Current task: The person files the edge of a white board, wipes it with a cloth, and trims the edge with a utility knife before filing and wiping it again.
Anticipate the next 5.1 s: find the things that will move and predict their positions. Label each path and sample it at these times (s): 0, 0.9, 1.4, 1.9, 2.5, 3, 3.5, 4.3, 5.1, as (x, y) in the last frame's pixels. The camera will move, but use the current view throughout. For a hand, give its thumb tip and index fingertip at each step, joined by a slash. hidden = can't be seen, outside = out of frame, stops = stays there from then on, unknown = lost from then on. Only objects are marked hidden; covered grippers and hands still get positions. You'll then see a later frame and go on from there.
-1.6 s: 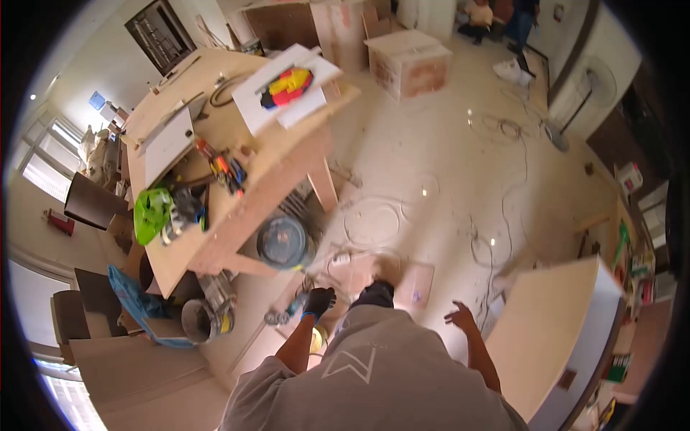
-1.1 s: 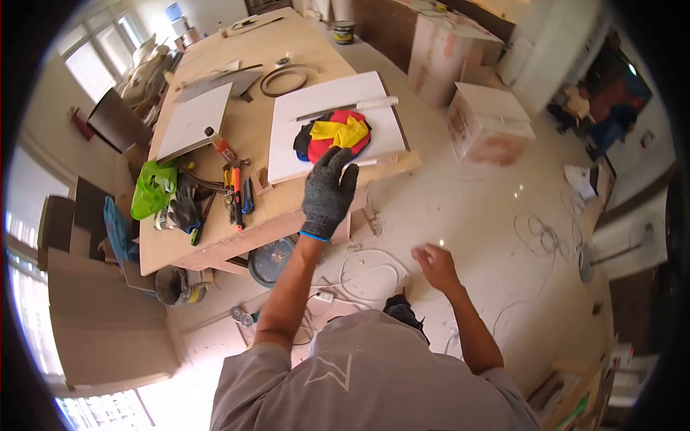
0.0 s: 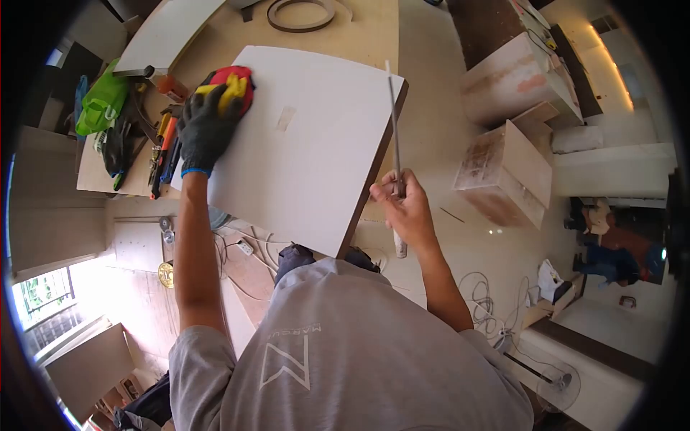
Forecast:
white board with brown edge: (302, 145) (319, 141) (317, 141) (313, 137) (313, 143) stops
red, yellow and black cloth: (224, 95) (299, 119) (298, 115) stops
flat metal file with white handle: (396, 162) (425, 224) (421, 248) (413, 247) (412, 234) (415, 247) (424, 250) (407, 244) (430, 234)
left hand: (237, 103)/(220, 87) (328, 133)/(319, 101) (332, 125)/(321, 94) stops
right hand: (371, 185)/(384, 184) (425, 233)/(428, 210) (425, 267)/(417, 237) (420, 262)/(411, 236) (420, 253)/(407, 227) (428, 266)/(410, 241) (430, 261)/(414, 239) (415, 254)/(397, 235) (442, 246)/(427, 225)

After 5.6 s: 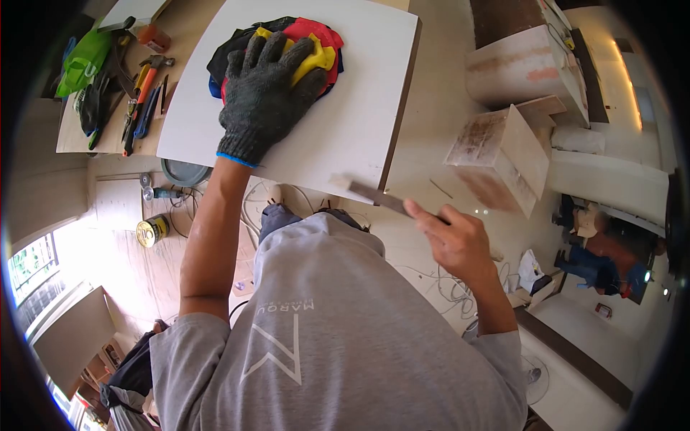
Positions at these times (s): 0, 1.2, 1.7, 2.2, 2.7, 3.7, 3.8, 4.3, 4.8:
white board with brown edge: (295, 97) (309, 81) (311, 73) (310, 65) (298, 71) (296, 104) (294, 104) (294, 100) (295, 94)
red, yellow and black cloth: (278, 60) (286, 53) (288, 53) (282, 47) (297, 9) (308, 27) stops
flat metal file with white handle: (412, 211) (428, 134) (439, 153) (436, 156) (428, 153) (428, 130) (427, 127) (418, 158) (429, 85)
left hand: (315, 75)/(307, 40) (317, 79)/(310, 43) (318, 77)/(311, 41) (315, 65)/(307, 34) (362, 7)/outside (384, 22)/(365, 11) (383, 24)/(364, 10) (385, 22)/(364, 10) (377, 15)/(364, 12)
right hand: (425, 225)/(406, 201) (423, 146)/(418, 107) (437, 164)/(431, 131) (431, 169)/(425, 135) (420, 161)/(414, 120) (426, 145)/(413, 106) (427, 142)/(414, 102) (419, 179)/(405, 137) (432, 105)/(424, 71)

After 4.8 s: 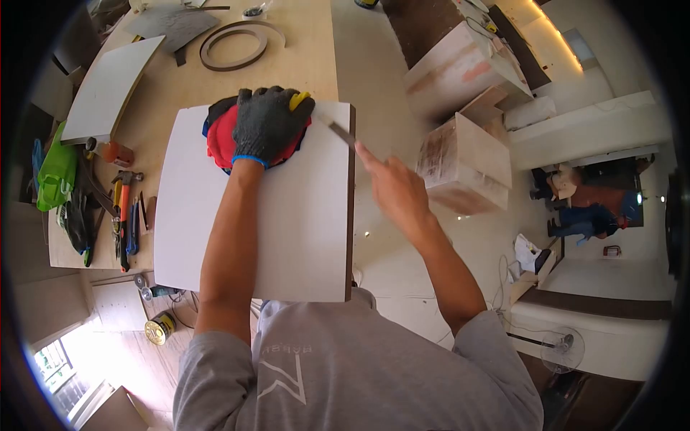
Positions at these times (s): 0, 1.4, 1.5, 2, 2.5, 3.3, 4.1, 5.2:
flat metal file with white handle: (369, 156) (375, 183) (381, 229) (368, 209) (377, 255) (376, 216) (391, 260) (380, 230)
right hand: (376, 173)/(360, 145) (376, 205)/(362, 174) (384, 242)/(366, 211) (373, 225)/(352, 194) (377, 266)/(358, 240) (378, 235)/(358, 203) (388, 275)/(367, 243) (377, 235)/(357, 210)

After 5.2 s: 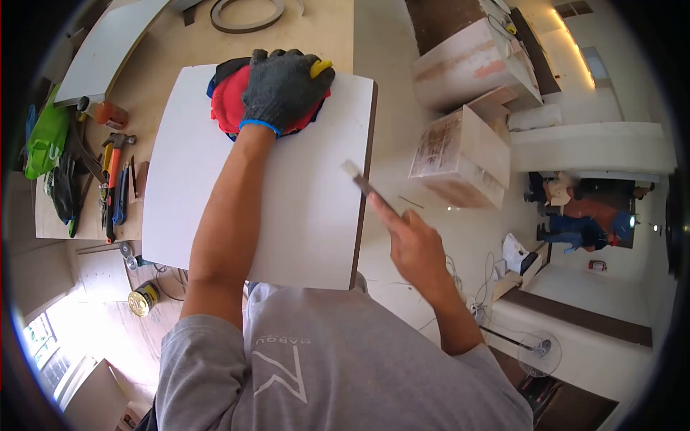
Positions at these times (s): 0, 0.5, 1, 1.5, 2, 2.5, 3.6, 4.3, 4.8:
flat metal file with white handle: (394, 218) (390, 176) (391, 189) (391, 192) (395, 185) (402, 221) (395, 239) (389, 238) (391, 224)
right hand: (388, 222)/(372, 194) (386, 185)/(367, 152) (390, 207)/(374, 177) (386, 199)/(370, 168) (388, 190)/(373, 160) (389, 223)/(378, 195) (388, 242)/(372, 213) (389, 245)/(372, 215) (386, 237)/(365, 206)

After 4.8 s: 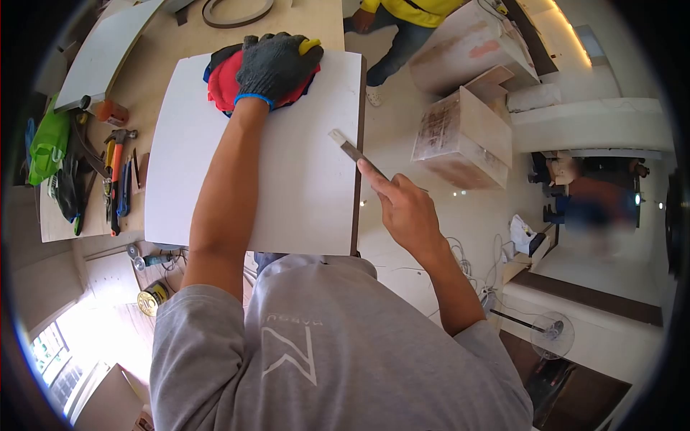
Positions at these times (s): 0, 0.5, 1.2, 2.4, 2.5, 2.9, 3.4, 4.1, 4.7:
red, yellow and black cloth: (257, 78) (259, 78) (259, 78) (262, 72) (266, 72) (196, 111) stops
flat metal file with white handle: (386, 183) (394, 206) (396, 171) (344, 131) (330, 182) (266, 154) (211, 146) stops
blue and black utility knife: (124, 191) (124, 191) (124, 191) (124, 191) (124, 191) (124, 191) (105, 199) (420, 234) (409, 232)
left hand: (315, 53)/(299, 49) (312, 50)/(298, 44) (313, 51)/(301, 48) (309, 47)/(302, 43) (319, 56)/(306, 43) (119, 135)/(120, 132) (119, 205)/(121, 211) (262, 168)/(249, 130) (194, 161)/(195, 144)
right hand: (384, 201)/(360, 169) (387, 213)/(366, 185) (388, 175)/(370, 145) (356, 145)/(322, 126) (319, 190)/(283, 180) (256, 194)/(226, 178) (252, 306)/(232, 289) (421, 260)/(406, 223) (412, 236)/(399, 230)

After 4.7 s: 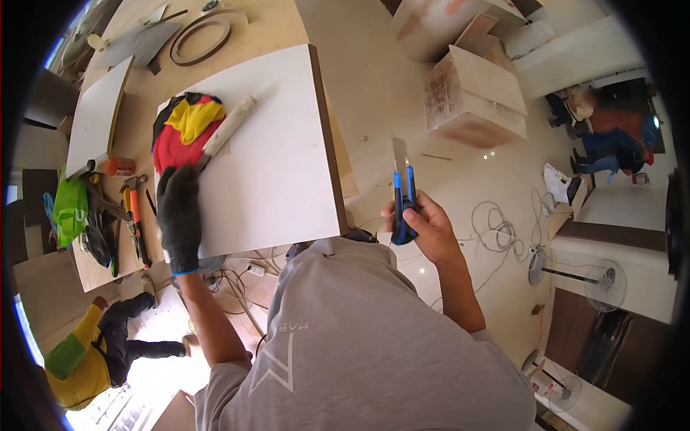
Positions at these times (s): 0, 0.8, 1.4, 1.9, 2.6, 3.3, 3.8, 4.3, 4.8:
blue and black utility knife: (403, 197) (379, 252) (379, 247) (371, 218) (355, 151) (350, 119) (348, 104) (341, 89) (345, 103)
left hand: (190, 184)/(187, 170) (322, 246)/(312, 211) (321, 241)/(317, 218) (314, 209)/(310, 187) (304, 142)/(301, 126) (298, 113)/(298, 101) (297, 98)/(300, 86) (291, 82)/(293, 74) (289, 30)/(283, 31)
right hand: (407, 201)/(394, 198) (389, 274)/(378, 254) (398, 264)/(378, 249) (390, 234)/(369, 218) (375, 168)/(357, 148) (374, 140)/(349, 118) (369, 121)/(348, 100) (357, 105)/(341, 86) (371, 120)/(348, 99)

